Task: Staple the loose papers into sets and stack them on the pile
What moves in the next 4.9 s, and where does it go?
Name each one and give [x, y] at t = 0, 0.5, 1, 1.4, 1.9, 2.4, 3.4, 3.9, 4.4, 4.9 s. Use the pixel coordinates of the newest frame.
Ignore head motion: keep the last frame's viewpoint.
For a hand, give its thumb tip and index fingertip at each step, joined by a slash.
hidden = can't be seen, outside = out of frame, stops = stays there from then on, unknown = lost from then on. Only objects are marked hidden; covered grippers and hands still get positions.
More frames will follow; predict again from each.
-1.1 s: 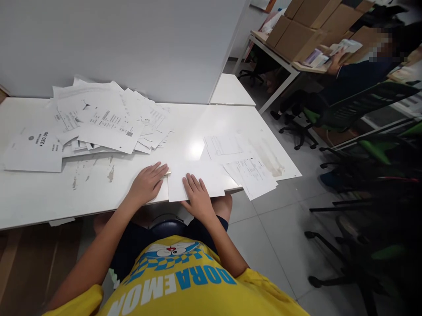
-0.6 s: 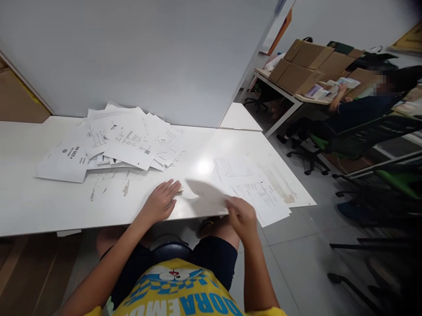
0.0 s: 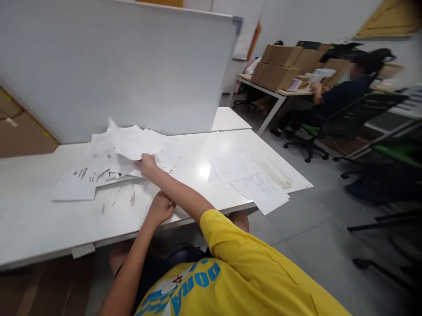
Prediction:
white paper set with faint print: [136, 142] [153, 139] [153, 139] [153, 139] [153, 139] [153, 139] [153, 139] [153, 139] hidden hidden
paper set with rectangular diagram: [228, 168] [228, 168] [230, 167] [232, 163] [231, 161] [208, 191] [207, 193] [206, 191] [146, 137] [125, 147]
left hand: [173, 202]/[178, 197] [176, 194]/[183, 181] [179, 194]/[187, 181] [178, 194]/[186, 180] [178, 193]/[186, 180] [177, 192]/[178, 183] [177, 194]/[181, 186] [175, 195]/[179, 186] [174, 197]/[179, 188] [174, 197]/[178, 190]

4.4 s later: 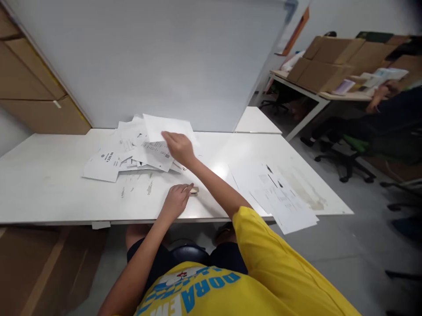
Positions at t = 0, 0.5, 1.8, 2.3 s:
paper set with rectangular diagram: [169, 130] [148, 138] stops
paper set with black marks: [257, 179] [257, 179] [226, 193] [222, 199]
right hand: [170, 143]/[161, 138] [203, 187]/[198, 179] [220, 211]/[212, 194] [208, 218]/[211, 198]

